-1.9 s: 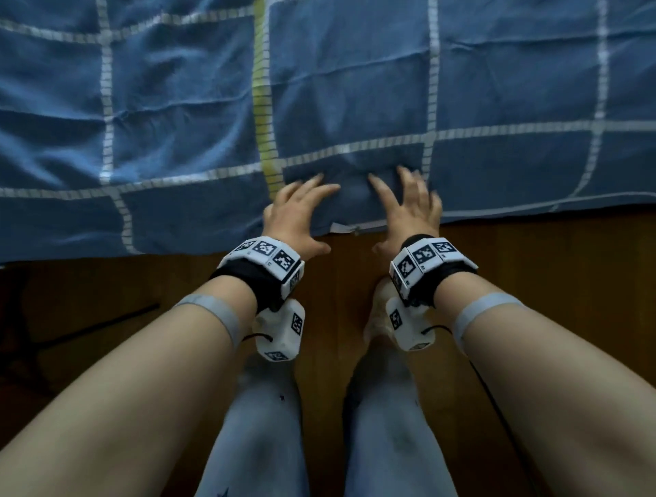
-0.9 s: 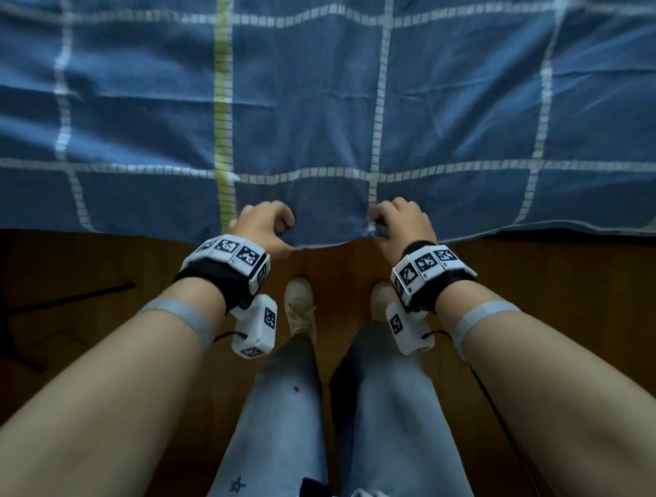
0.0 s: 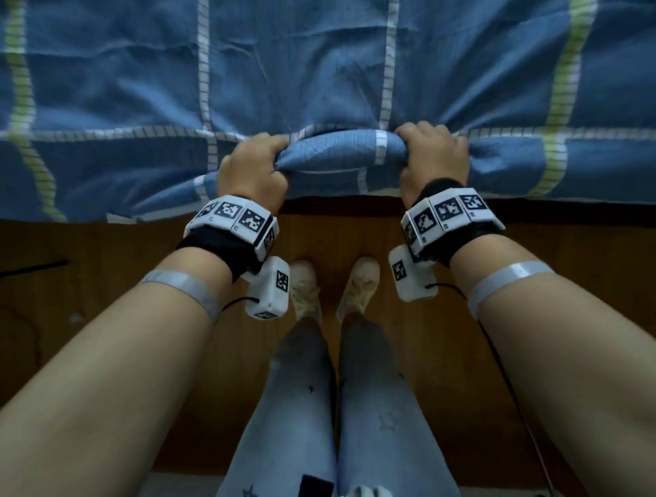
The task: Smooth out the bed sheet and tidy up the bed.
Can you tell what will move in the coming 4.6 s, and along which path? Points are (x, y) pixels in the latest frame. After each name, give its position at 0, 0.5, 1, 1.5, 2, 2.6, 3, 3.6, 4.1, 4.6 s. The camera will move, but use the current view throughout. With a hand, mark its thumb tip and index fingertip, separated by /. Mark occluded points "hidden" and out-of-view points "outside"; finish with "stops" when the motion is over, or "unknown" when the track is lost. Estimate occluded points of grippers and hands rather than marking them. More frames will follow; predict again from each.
blue checked bed sheet: (328, 97) (355, 80) (521, 98) (549, 103) (563, 75) outside outside outside outside outside
left hand: (269, 170)/(282, 151) (307, 222)/(305, 191) (491, 228)/(497, 147) (476, 165)/(484, 140) (488, 241)/(479, 204) outside outside outside outside outside
right hand: (412, 157)/(398, 131) (411, 207)/(398, 169) (583, 222)/(592, 143) (647, 163)/(631, 130) (618, 217)/(606, 181) outside outside outside outside outside

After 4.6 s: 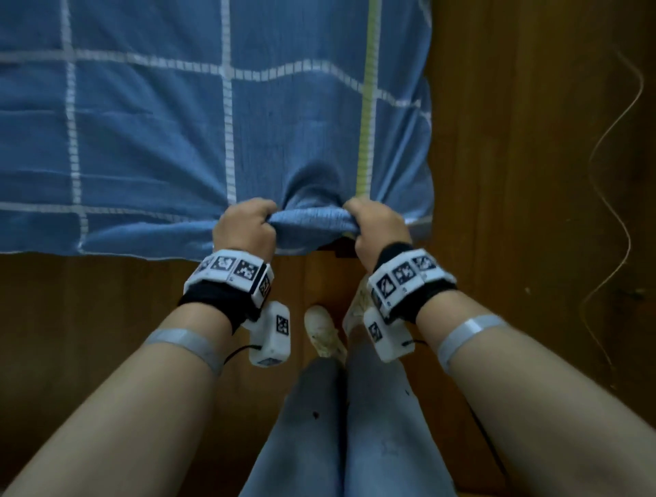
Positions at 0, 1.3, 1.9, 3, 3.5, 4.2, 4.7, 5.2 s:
blue checked bed sheet: (215, 123) outside outside outside outside outside outside outside

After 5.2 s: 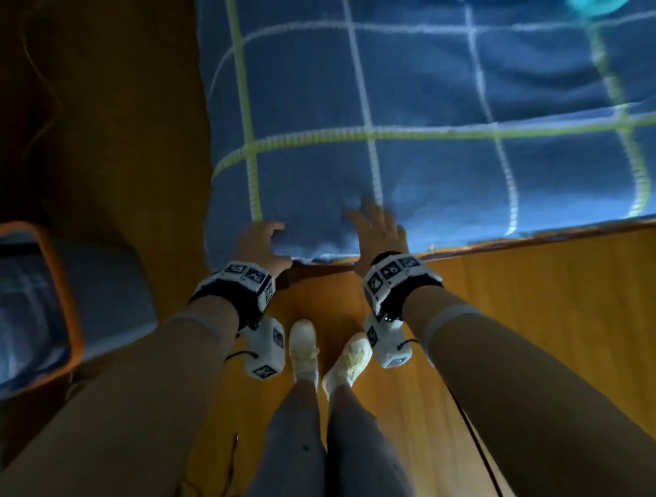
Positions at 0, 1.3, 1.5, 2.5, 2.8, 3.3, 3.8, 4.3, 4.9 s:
blue checked bed sheet: (420, 118) (473, 134) (500, 146) (541, 129) (603, 123) outside outside outside outside
left hand: (286, 262)/(289, 238) (438, 255)/(436, 227) (490, 252)/(494, 202) (512, 243)/(511, 227) (614, 221)/(611, 194) (634, 211)/(631, 178) outside outside outside
right hand: (365, 259)/(347, 210) (488, 243)/(481, 204) (556, 233)/(541, 188) (570, 222)/(547, 213) (646, 220)/(632, 184) outside outside outside outside

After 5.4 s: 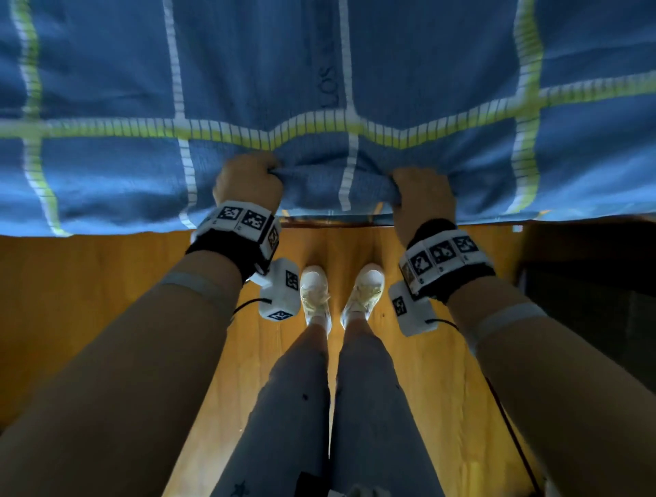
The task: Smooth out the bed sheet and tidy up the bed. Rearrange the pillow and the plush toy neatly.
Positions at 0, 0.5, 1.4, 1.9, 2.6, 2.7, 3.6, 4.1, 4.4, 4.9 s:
blue checked bed sheet: (328, 108) (402, 63) (593, 80) (645, 3) outside outside outside stops
left hand: (261, 177)/(280, 163) (379, 208)/(381, 177) (541, 166)/(532, 160) (635, 136)/(632, 122) outside outside unknown
right hand: (397, 193)/(394, 180) (456, 207)/(453, 172) outside/(650, 149) outside outside outside unknown

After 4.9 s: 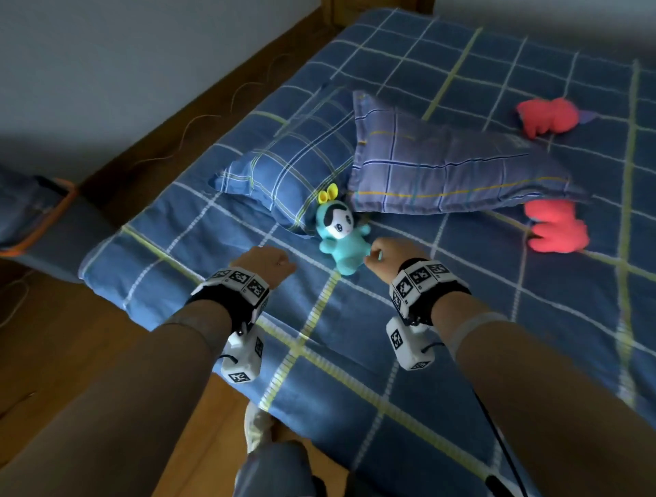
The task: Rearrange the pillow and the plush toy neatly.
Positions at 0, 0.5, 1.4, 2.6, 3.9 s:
blue plaid pillow: (302, 159) (302, 159) (303, 148) (225, 232) (213, 272)
left hand: (293, 263)/(283, 275) (250, 185)/(249, 166) (275, 164)/(268, 151) (193, 292)/(187, 286) (190, 261)/(197, 273)
right hand: (366, 255)/(371, 259) (297, 222)/(312, 217) (322, 208)/(318, 209) (256, 288)/(270, 296) (255, 267)/(259, 274)

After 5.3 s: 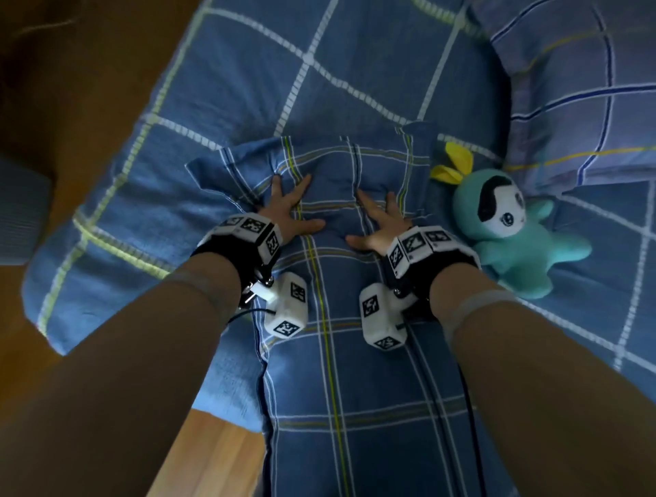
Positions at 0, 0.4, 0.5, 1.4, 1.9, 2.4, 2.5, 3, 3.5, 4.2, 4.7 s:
blue plaid pillow: (348, 307) (360, 342) (364, 353) (374, 378) (374, 358) (375, 363) (374, 350) (416, 346) outside outside outside
left hand: (322, 222)/(306, 171) (319, 246)/(282, 174) (316, 275)/(282, 196) (350, 452)/(315, 413) (334, 441)/(341, 431) (305, 354)/(301, 345) (319, 346)/(299, 324) (352, 357)/(319, 307) outside outside outside
right hand: (344, 237)/(358, 187) (381, 262)/(403, 196) (395, 300)/(411, 229) (494, 416)/(500, 379) (464, 462)/(450, 431) (479, 379)/(486, 332) (455, 391)/(466, 328) (491, 443)/(497, 364) outside unknown

